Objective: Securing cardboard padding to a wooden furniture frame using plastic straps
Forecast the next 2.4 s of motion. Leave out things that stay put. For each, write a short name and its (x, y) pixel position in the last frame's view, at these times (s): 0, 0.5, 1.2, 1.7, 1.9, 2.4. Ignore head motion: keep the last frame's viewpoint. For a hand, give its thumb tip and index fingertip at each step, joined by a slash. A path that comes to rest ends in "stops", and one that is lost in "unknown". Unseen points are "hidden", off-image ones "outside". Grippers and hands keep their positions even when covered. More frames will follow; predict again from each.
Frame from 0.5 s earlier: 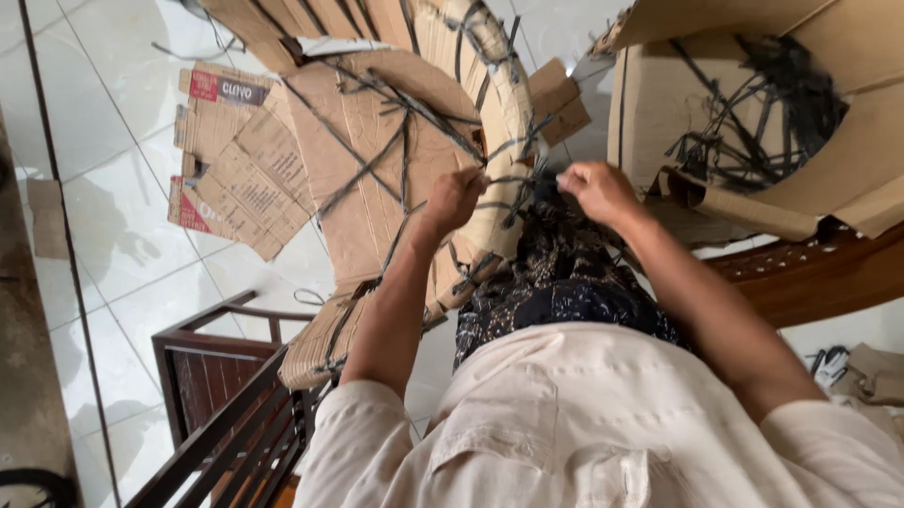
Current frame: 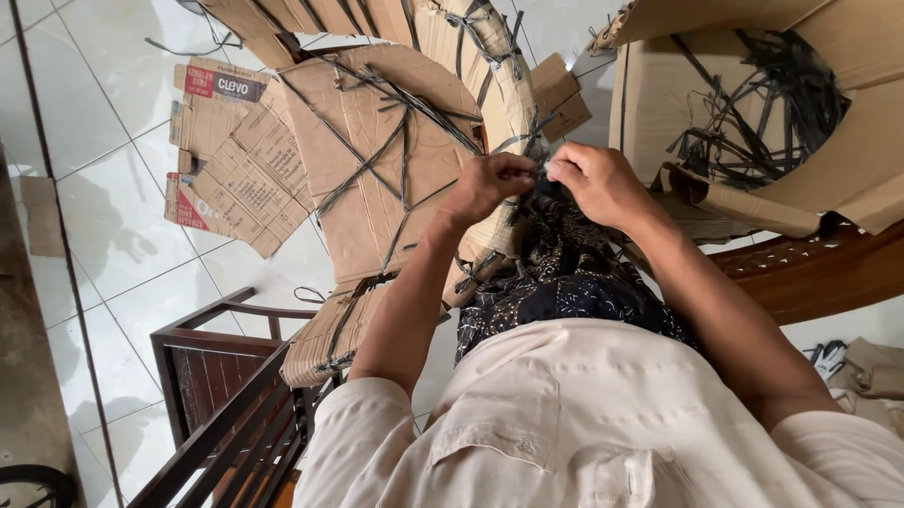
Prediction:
black plastic strap: (540, 174) (526, 165) stops
left hand: (533, 187)/(533, 168) (538, 173)/(533, 179) (528, 159)/(523, 177) (521, 156)/(516, 153) (518, 184)/(504, 148) (516, 174)/(513, 161)
right hand: (552, 173)/(554, 182) (540, 168)/(527, 169) (527, 175)/(527, 161) (530, 170)/(524, 165) (529, 178)/(523, 172) (531, 181)/(525, 181)

